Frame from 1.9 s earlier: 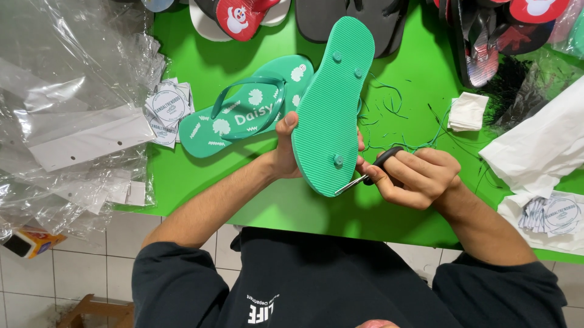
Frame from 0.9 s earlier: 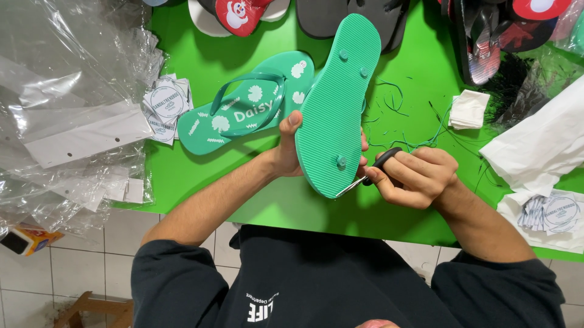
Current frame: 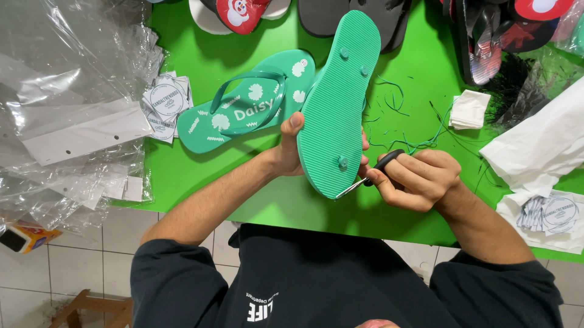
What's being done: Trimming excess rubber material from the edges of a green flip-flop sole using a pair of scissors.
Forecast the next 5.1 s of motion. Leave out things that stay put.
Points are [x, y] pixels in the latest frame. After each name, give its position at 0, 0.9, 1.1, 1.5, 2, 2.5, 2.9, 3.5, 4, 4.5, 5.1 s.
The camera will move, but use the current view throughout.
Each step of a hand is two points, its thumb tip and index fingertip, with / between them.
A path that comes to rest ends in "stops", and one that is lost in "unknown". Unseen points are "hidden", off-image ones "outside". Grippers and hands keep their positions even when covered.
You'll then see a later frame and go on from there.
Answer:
green flip-flop with ribbed sole: [338, 105] [333, 102] [332, 101] [330, 97] [327, 96] [321, 93] [317, 90] [313, 88] [308, 87] [305, 85] [297, 82]
black-handled scissors: [369, 177] [370, 176] [370, 176] [370, 175] [370, 175] [371, 173] [372, 170] [372, 168] stops
left hand: [299, 117]/[362, 115] [293, 118]/[360, 115] [293, 118]/[358, 115] [286, 120]/[355, 120] [286, 124]/[356, 119] [281, 132]/[351, 118] [277, 129]/[348, 109] [277, 129]/[345, 109] [274, 127]/[341, 107] [274, 132]/[340, 105] [274, 134]/[336, 100]
right hand: [374, 165]/[375, 176] [371, 165]/[376, 174] [370, 167]/[376, 173] [372, 166]/[376, 173] [372, 167]/[379, 176] [371, 163]/[375, 169] [370, 158]/[377, 168] [374, 158]/[376, 165] [371, 153]/[377, 161] stops

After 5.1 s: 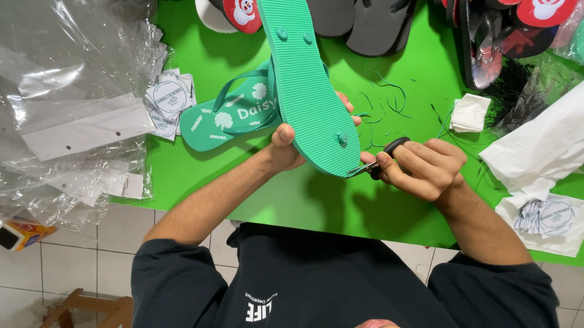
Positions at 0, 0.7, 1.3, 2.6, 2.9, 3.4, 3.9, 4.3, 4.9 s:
left hand: [280, 132]/[340, 100] [280, 133]/[339, 100] [287, 135]/[338, 99] [287, 133]/[337, 98] [292, 138]/[340, 101] [288, 138]/[336, 98] [292, 145]/[336, 98] [291, 142]/[333, 95] [294, 135]/[335, 99]
right hand: [379, 153]/[381, 161] [380, 155]/[381, 158] [378, 156]/[380, 155] [380, 151]/[380, 157] [378, 165]/[378, 157] [381, 151]/[381, 158] [380, 153]/[381, 160] stops

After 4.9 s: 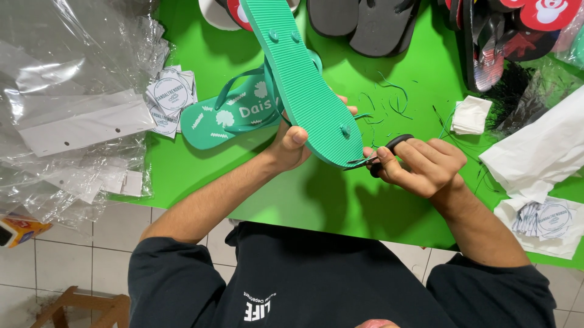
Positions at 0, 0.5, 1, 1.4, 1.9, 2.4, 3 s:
left hand: [298, 136]/[338, 101] [298, 134]/[339, 100] [300, 138]/[343, 103] [294, 129]/[342, 98] [296, 131]/[342, 97] [295, 124]/[339, 92] [301, 132]/[329, 88]

